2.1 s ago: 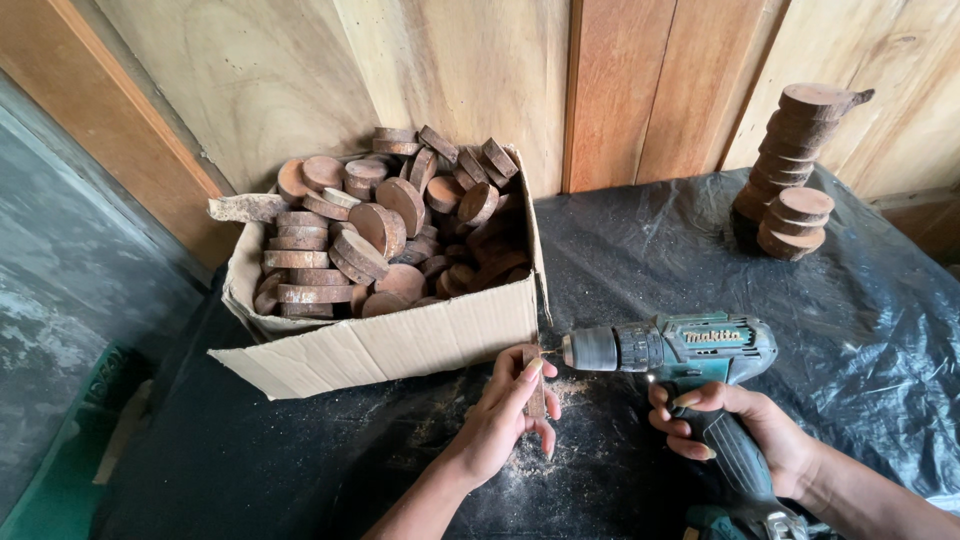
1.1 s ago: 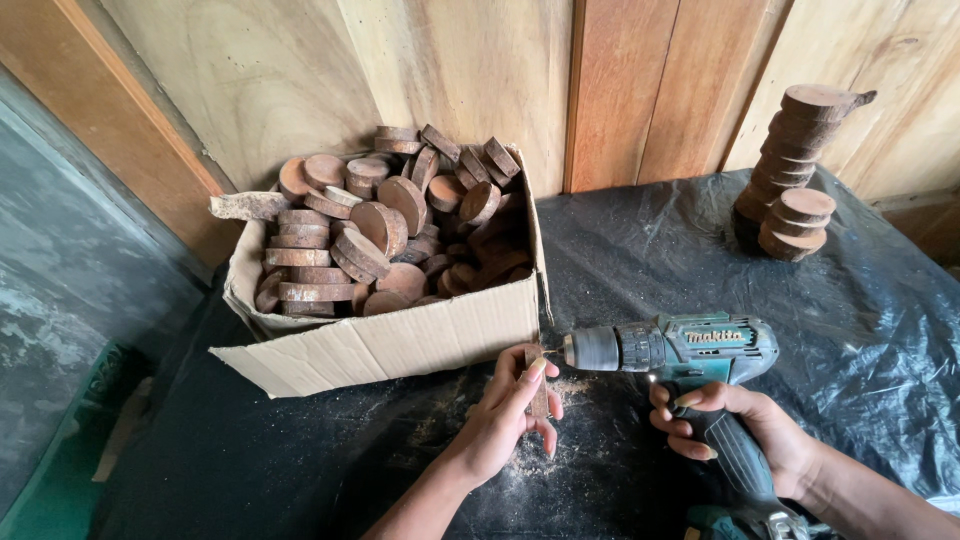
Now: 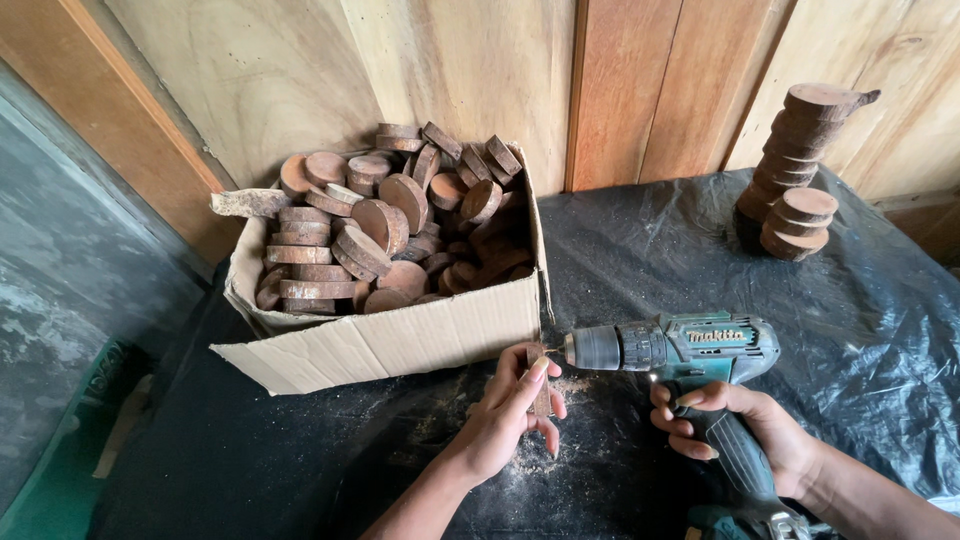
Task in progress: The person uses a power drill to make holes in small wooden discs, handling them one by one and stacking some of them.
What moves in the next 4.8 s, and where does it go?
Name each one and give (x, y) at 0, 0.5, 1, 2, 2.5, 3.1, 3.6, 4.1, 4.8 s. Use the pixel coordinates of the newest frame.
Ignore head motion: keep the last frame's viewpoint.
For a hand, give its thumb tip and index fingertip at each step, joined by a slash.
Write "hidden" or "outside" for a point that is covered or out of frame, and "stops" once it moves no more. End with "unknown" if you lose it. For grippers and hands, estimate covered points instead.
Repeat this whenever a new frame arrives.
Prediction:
left hand: (541, 367)/(554, 369) (542, 369)/(553, 368) (544, 371)/(555, 370) (546, 372)/(553, 371) (546, 373)/(557, 369) (550, 378)/(558, 367) (551, 377)/(559, 366) (551, 378)/(559, 367) (557, 385)/(560, 371)

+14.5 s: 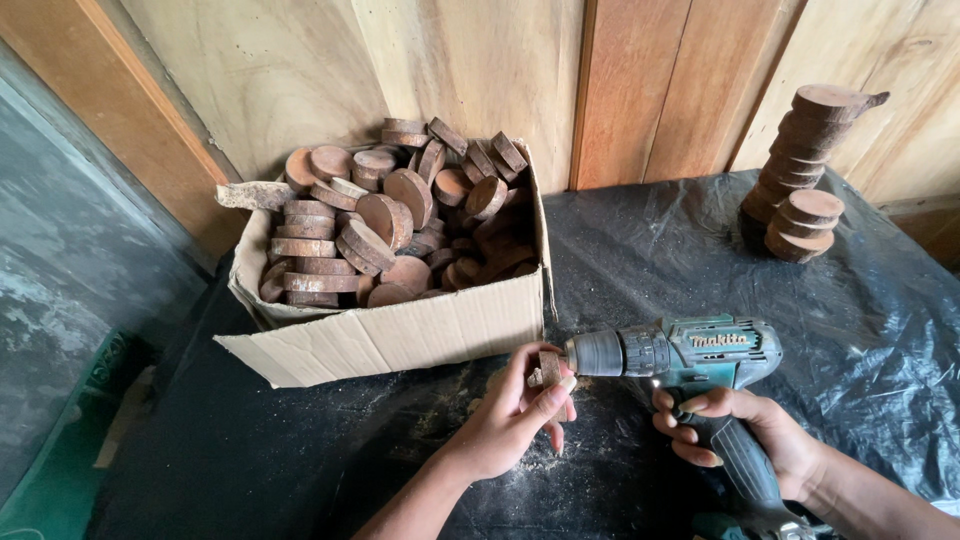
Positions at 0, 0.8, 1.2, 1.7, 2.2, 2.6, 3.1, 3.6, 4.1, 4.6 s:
teal Makita cordless drill: (710, 375) (710, 376) (714, 375) (717, 374) (715, 369) (703, 371) (688, 375) (682, 370) (682, 382) (696, 379)
small round wooden disc: (550, 381) (549, 385) (543, 384) (535, 380) (516, 373) (508, 382) (522, 380) (519, 375) (517, 382) (530, 386)
left hand: (564, 389)/(566, 368) (563, 382)/(566, 369) (557, 379)/(557, 364) (548, 373)/(550, 358) (518, 370)/(538, 351) (521, 350)/(538, 356) (552, 392)/(537, 337) (566, 394)/(526, 337) (499, 354)/(530, 360) (526, 372)/(541, 368)
right hand: (696, 410)/(666, 410) (697, 412)/(665, 410) (698, 410)/(666, 408) (702, 407)/(669, 408) (703, 399)/(665, 396) (691, 399)/(657, 400) (675, 391)/(642, 403) (660, 372)/(642, 396) (668, 388)/(713, 430) (537, 451)/(542, 350)

